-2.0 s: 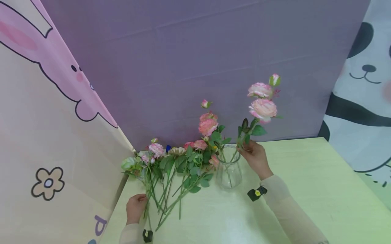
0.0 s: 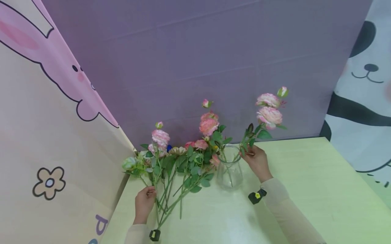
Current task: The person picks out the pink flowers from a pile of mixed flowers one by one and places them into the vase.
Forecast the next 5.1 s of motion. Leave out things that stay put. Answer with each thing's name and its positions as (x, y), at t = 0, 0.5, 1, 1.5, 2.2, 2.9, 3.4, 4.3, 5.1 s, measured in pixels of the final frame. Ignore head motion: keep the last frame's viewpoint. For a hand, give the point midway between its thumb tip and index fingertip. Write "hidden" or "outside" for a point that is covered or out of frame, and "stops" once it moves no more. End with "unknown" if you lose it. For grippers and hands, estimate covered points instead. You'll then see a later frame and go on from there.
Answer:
pale pink peony stem: (260, 126) (257, 126) (256, 127) (251, 131) (244, 132) (240, 131) stops
pink and cream peony stem: (157, 155) (159, 155) (160, 156) (163, 156) (170, 155) (179, 150) (180, 148) (192, 144) (216, 140)
left hand: (157, 189) (158, 189) (159, 190) (160, 190) (166, 189) (175, 185) (178, 183) (188, 178) (209, 177)
right hand: (242, 151) (242, 149) (243, 147) (240, 149) (235, 154) (236, 152) (237, 151) (239, 155) (221, 170)

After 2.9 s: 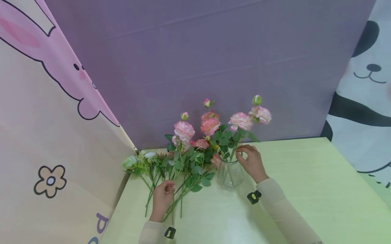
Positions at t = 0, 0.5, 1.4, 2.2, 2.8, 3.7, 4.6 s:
pink and cream peony stem: (180, 150) (181, 147) (193, 143) (217, 140) (232, 140) (236, 136) (257, 122)
left hand: (176, 184) (179, 182) (189, 178) (209, 176) (220, 177) (221, 177) (204, 182)
right hand: (237, 152) (238, 151) (240, 155) (222, 169) (220, 172) (225, 165) (236, 149)

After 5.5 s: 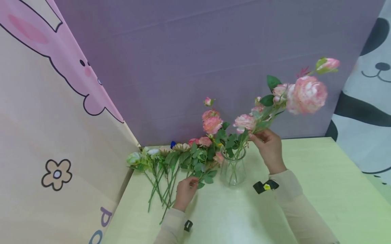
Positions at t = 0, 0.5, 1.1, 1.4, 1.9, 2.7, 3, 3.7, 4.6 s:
pink and cream peony stem: (283, 108) (293, 105) (297, 109) (292, 110) (274, 117) (234, 132) (224, 135) (210, 143) (203, 144)
right hand: (251, 133) (255, 129) (258, 129) (257, 131) (249, 137) (238, 149) (235, 151) (232, 155) (228, 156)

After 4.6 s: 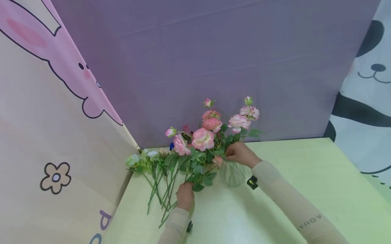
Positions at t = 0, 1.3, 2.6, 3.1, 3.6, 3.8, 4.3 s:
coral pink peony stem: (203, 164) (202, 163) (191, 148) (182, 139) (174, 135) (170, 133) (162, 127)
left hand: (193, 189) (192, 191) (188, 176) (185, 171) (181, 167) (179, 165) (173, 163)
right hand: (227, 157) (226, 156) (243, 173) (242, 180) (239, 184) (238, 185) (236, 186)

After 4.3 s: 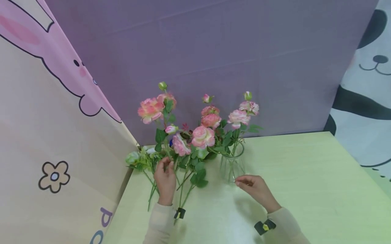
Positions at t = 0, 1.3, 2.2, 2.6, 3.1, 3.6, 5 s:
coral pink peony stem: (161, 125) (198, 125) (240, 130) (240, 129) (241, 129) (241, 130) (270, 115)
left hand: (173, 160) (201, 168) (220, 172) (224, 174) (226, 174) (226, 174) (185, 181)
right hand: (236, 182) (231, 179) (226, 163) (227, 163) (228, 162) (229, 161) (251, 143)

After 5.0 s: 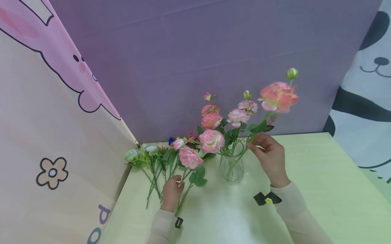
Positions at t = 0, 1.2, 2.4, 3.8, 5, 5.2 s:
coral pink peony stem: (271, 115) (286, 95) (269, 113) (253, 122) (243, 123) (244, 125)
left hand: (184, 180) (183, 184) (186, 185) (188, 185) stops
right hand: (251, 143) (260, 123) (251, 135) (244, 142) (237, 148) (237, 148)

